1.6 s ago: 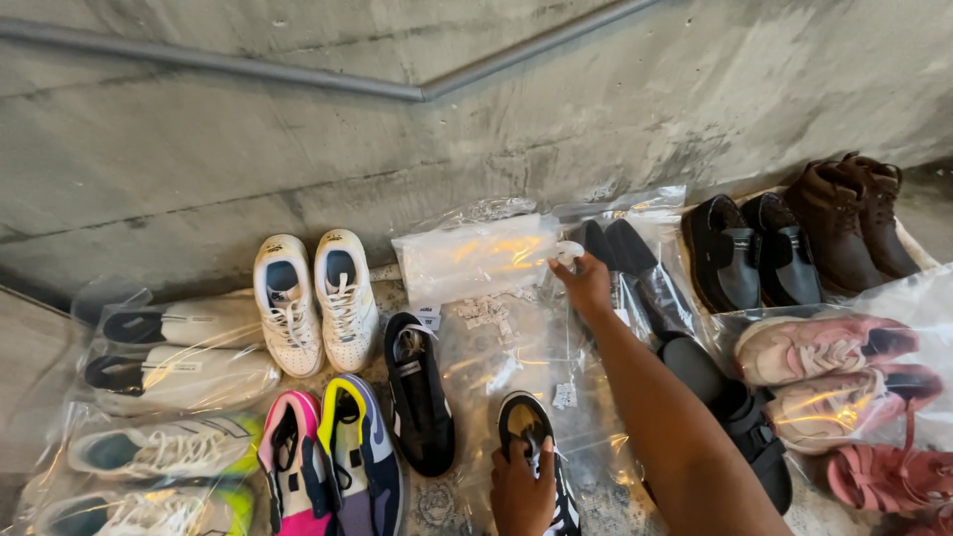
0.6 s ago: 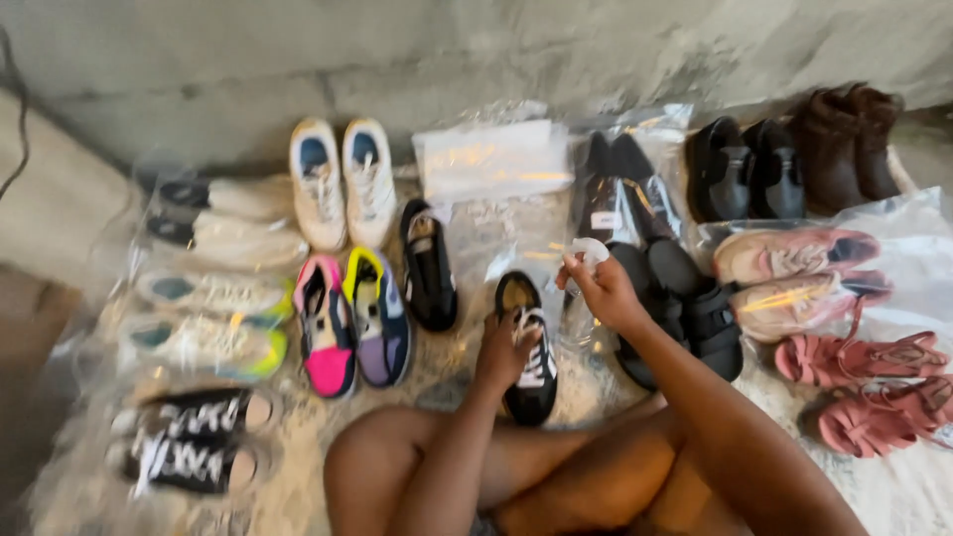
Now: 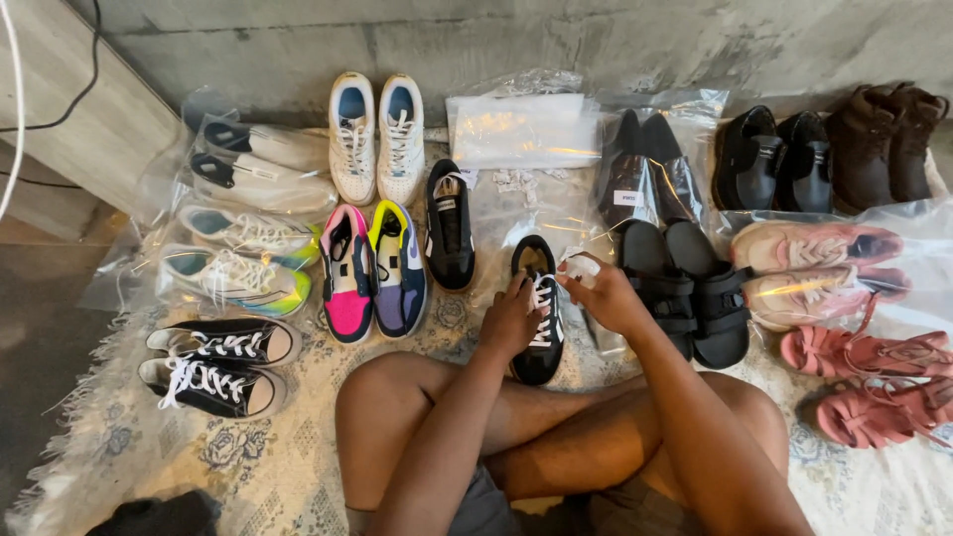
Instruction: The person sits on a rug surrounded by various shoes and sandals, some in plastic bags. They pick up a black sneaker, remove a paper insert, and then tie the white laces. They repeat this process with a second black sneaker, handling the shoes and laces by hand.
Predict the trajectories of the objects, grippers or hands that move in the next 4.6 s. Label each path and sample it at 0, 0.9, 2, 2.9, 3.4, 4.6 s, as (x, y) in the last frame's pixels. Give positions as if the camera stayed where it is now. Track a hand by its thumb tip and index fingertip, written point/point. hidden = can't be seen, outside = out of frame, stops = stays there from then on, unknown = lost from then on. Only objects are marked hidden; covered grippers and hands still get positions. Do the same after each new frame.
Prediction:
small clear spray bottle: (596, 304) (573, 276) hidden (576, 273) (584, 259) (578, 164)
right hand: (561, 279)/(564, 282) (557, 269)/(564, 252) (577, 333)/(575, 322) (555, 278)/(563, 261) (554, 236)/(564, 242) (569, 129)/(580, 130)

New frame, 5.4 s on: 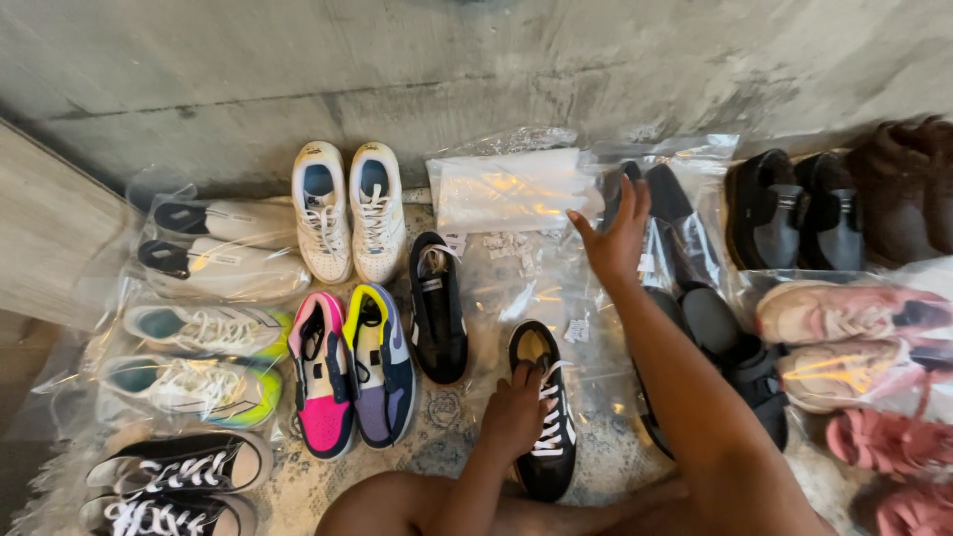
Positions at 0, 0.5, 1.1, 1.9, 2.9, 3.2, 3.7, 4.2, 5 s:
left hand: (549, 401)/(540, 369) (551, 404)/(532, 366) (529, 404)/(529, 375) (532, 393)/(527, 387) (513, 383)/(509, 363) (507, 389)/(496, 364) (533, 392)/(531, 384) (512, 420)/(507, 415) (519, 391)/(498, 368)
right hand: (571, 214)/(626, 177) (554, 356)/(550, 343) (551, 427)/(538, 390) (557, 406)/(541, 388) (548, 385)/(559, 388) (551, 383)/(553, 360) (542, 396)/(548, 387) (553, 416)/(562, 412) (545, 406)/(563, 365)

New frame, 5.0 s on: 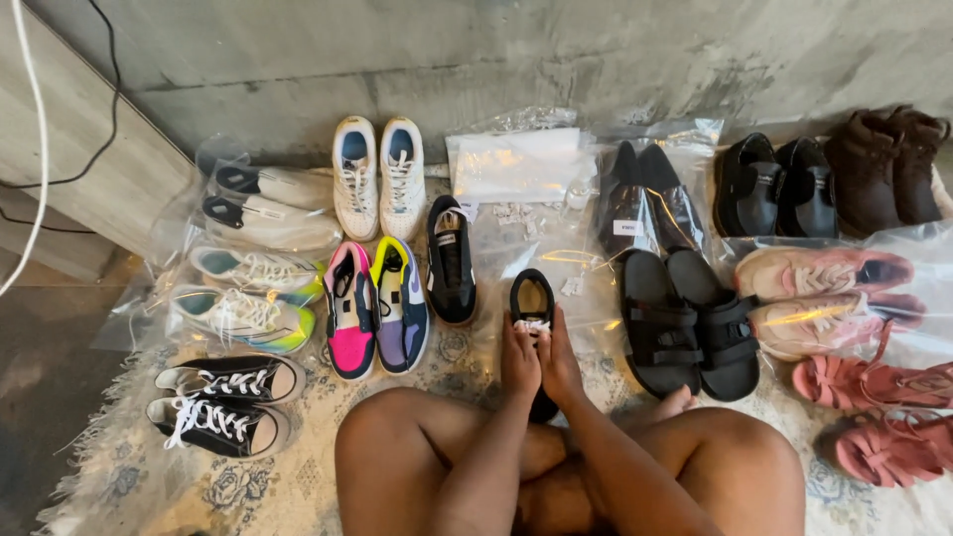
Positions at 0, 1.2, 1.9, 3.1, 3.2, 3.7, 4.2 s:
black sneaker with white laces: (535, 339) (519, 250) (497, 238) stops
left hand: (521, 326)/(504, 311) (523, 286)/(499, 256) (498, 265)/(480, 243) (439, 243)/(425, 231) (440, 244)/(420, 234) (446, 252)/(423, 245) (440, 252)/(428, 244)
right hand: (542, 335)/(559, 303) (531, 283)/(545, 247) (507, 261)/(518, 235) (469, 272)/(482, 250) (463, 270)/(476, 252) (458, 265)/(472, 264) (458, 270)/(473, 265)

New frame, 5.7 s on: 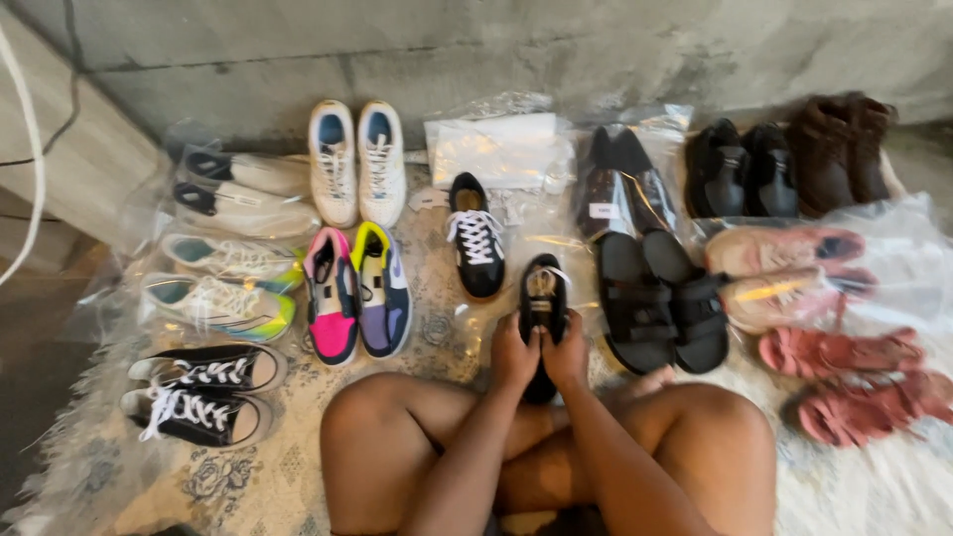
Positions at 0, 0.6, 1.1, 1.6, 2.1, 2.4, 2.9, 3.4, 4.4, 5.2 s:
black sneaker with white laces: (475, 235) (468, 225) (459, 229) (422, 235) stops
unlaced black sneaker: (542, 323) (530, 313) (530, 313) (530, 313) (530, 313) (538, 320) (533, 321) (511, 317) stops
bundled white shoelace: (543, 281) (541, 279) (541, 279) (541, 279) (541, 279) (547, 273) (533, 279) (507, 273) stops
left hand: (536, 326)/(519, 313) (466, 234)/(451, 221) (458, 235)/(439, 234) (418, 248)/(403, 238) (475, 233)/(455, 207) (533, 298)/(536, 254) (519, 324)/(527, 293) (502, 319)/(508, 289) (509, 316)/(501, 279) (509, 292)/(504, 293)
right hand: (544, 328)/(567, 310) (471, 237)/(480, 211) (465, 246)/(479, 218) (426, 260)/(442, 226) (489, 267)/(478, 227) (543, 297)/(543, 269) (549, 335)/(541, 294) (526, 324)/(516, 286) (518, 300)/(514, 292) (518, 315)/(517, 288)

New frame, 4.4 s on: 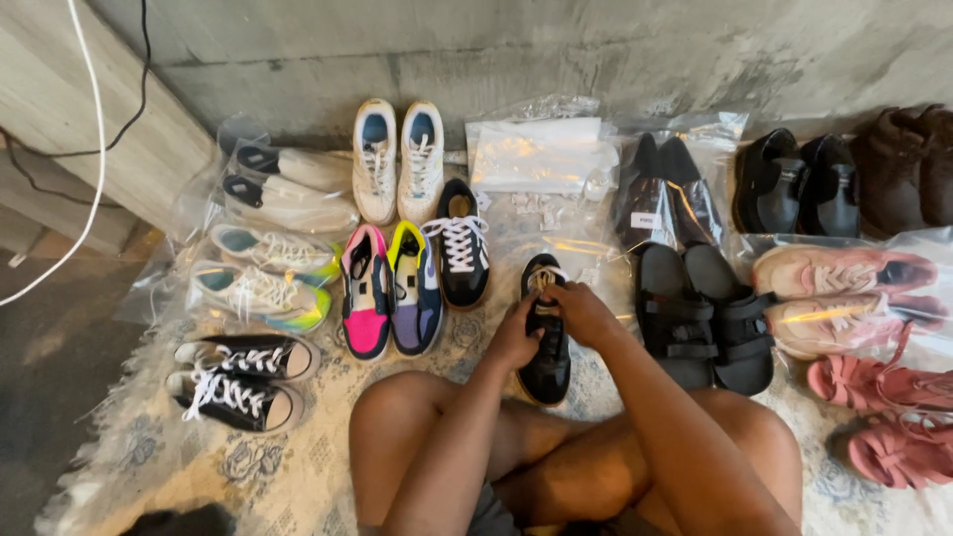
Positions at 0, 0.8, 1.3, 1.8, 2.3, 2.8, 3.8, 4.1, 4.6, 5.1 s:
left hand: (542, 325)/(536, 287) (543, 301)/(539, 302) (544, 305)/(543, 302) (560, 311)/(552, 301) (563, 313)/(552, 300) (553, 332)/(535, 298) (545, 340)/(531, 314) (551, 342)/(536, 316) (558, 318)/(531, 290) (564, 317)/(535, 296)
right hand: (552, 310)/(549, 301) (551, 325)/(552, 297) (548, 330)/(550, 290) (548, 345)/(554, 287) (545, 345)/(557, 292) (549, 350)/(554, 289) (544, 350)/(562, 312) (548, 352)/(566, 323) (553, 336)/(554, 299) (556, 290)/(551, 271)

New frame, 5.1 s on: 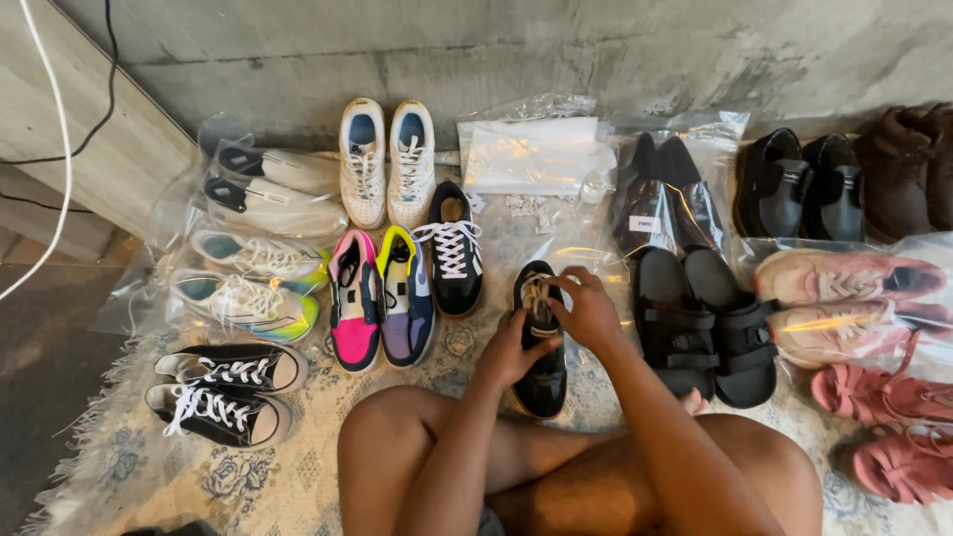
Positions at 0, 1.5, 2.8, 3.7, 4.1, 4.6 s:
bundled white shoelace: (539, 298) (544, 331) (599, 305) (589, 290) stops
left hand: (561, 332)/(531, 308) (577, 354)/(565, 278) (569, 273)/(589, 284) (559, 295)/(566, 288) (545, 330)/(538, 304) (539, 312)/(533, 313)
right hand: (553, 301)/(547, 281) (553, 336)/(528, 328) (614, 334)/(614, 321) (588, 320)/(581, 305) (544, 346)/(541, 311) (553, 321)/(552, 314)

